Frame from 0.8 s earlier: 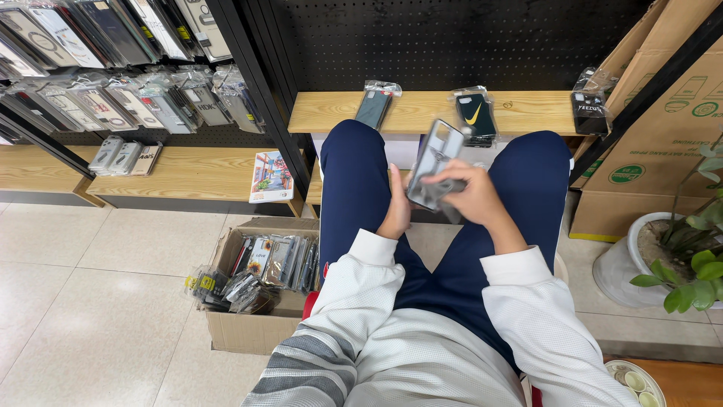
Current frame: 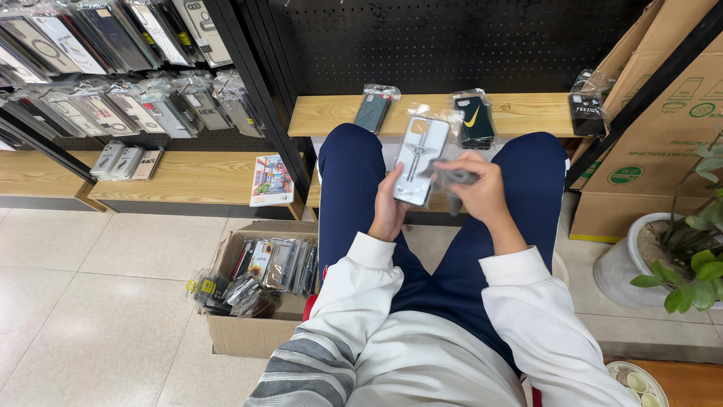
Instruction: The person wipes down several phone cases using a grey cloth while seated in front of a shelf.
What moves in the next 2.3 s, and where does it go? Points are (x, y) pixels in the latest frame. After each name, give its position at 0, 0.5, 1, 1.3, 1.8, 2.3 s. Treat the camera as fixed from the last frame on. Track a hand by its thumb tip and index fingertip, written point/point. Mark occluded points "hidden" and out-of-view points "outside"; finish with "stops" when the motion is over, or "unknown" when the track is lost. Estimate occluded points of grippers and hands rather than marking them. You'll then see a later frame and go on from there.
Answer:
silver phone case in clear plastic wrap: (420, 161) (415, 156) (456, 181) (453, 173) (431, 164) (415, 159)
grey cloth: (453, 181) (451, 186) (484, 154) (493, 152) (459, 175) (458, 179)
left hand: (402, 163)/(412, 166) (399, 161)/(415, 163) (453, 204)/(459, 188) (452, 198)/(456, 175) (433, 180)/(433, 166) (414, 172)/(416, 158)
right hand: (433, 179)/(437, 164) (430, 188)/(431, 173) (460, 150)/(470, 139) (476, 144)/(486, 135) (434, 175)/(439, 161) (436, 178)/(440, 164)

